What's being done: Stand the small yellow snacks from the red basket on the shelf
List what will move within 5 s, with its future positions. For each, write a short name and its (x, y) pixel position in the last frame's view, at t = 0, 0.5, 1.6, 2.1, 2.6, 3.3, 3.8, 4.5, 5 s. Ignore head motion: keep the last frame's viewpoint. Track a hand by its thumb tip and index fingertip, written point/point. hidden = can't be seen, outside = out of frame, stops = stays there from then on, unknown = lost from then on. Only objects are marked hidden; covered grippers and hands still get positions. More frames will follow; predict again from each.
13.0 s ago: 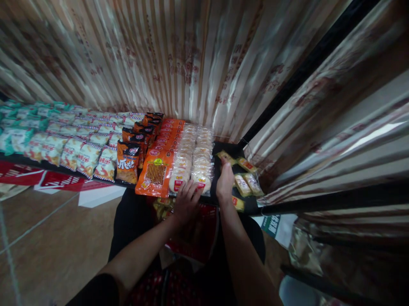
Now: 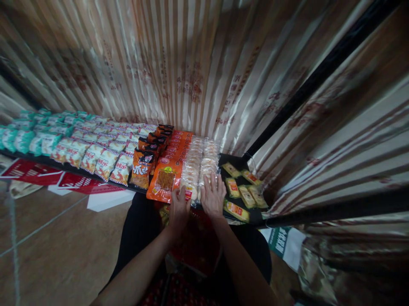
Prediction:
left hand: (188, 199)/(185, 187) (188, 197)/(185, 185) (191, 195)/(193, 191) (193, 193)/(194, 190) (196, 186)/(196, 174) (195, 186)/(195, 175) (197, 185)/(195, 174) (197, 177)/(195, 164) (197, 172)/(194, 163)
right hand: (204, 187)/(204, 176) (204, 187)/(204, 177) (202, 187)/(204, 176) (200, 185)/(203, 175) (205, 184)/(208, 173) (204, 185)/(207, 173) (205, 182)/(208, 171) (214, 173)/(216, 163) (207, 167)/(207, 160)

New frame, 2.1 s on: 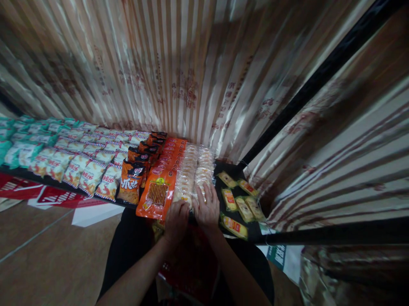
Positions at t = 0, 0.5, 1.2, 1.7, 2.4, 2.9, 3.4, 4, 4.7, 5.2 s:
left hand: (186, 209)/(188, 205) (190, 200)/(189, 187) (189, 200)/(189, 187) (191, 199)/(189, 186) (191, 190)/(189, 176) (191, 184)/(187, 174) (190, 196)/(188, 183) (193, 201)/(191, 187) stops
right hand: (194, 199)/(197, 188) (200, 197)/(202, 185) (199, 199)/(202, 185) (199, 195)/(203, 183) (209, 186)/(210, 174) (201, 178)/(201, 170) (203, 176)/(204, 168) (203, 173)/(202, 165) (199, 199)/(207, 186) (202, 196)/(206, 184)

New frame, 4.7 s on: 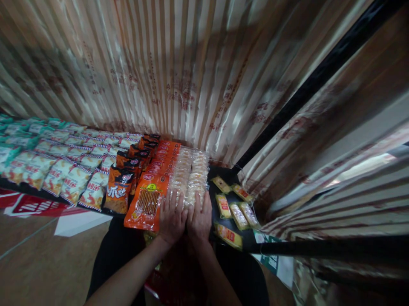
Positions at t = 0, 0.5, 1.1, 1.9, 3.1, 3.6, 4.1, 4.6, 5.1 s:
left hand: (184, 210)/(183, 195) (184, 209)/(183, 194) (183, 211)/(182, 196) (184, 202)/(184, 186) (192, 163)/(191, 156) (193, 159)/(192, 153) (191, 167)/(191, 159) (193, 170)/(193, 161) (189, 177)/(189, 163)
right hand: (193, 207)/(200, 193) (195, 204)/(200, 190) (197, 205)/(204, 193) (203, 200)/(207, 185) unknown

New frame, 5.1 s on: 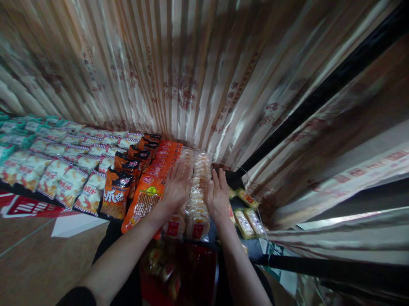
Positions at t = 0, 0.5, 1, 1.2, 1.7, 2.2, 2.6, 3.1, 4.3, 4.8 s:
small yellow snack packet: (230, 245) (230, 245) (230, 245) (230, 245) (230, 245) (230, 245) (230, 245) (228, 242) (221, 242) (221, 237)
left hand: (190, 181)/(191, 167) (180, 228)/(180, 210) (182, 223)/(182, 207) (182, 223)/(182, 207) (182, 222)/(182, 207) (181, 223)/(182, 207) (194, 243)/(195, 224) (223, 274)/(228, 256) (223, 261)/(223, 249) (226, 253)/(221, 235)
right hand: (211, 182)/(213, 171) (199, 217)/(207, 201) (194, 215)/(203, 200) (195, 214)/(203, 199) (195, 214)/(203, 199) (196, 215)/(203, 200) (207, 229)/(214, 212) (235, 252)/(237, 238) (231, 255)/(229, 253) (232, 248)/(231, 236)

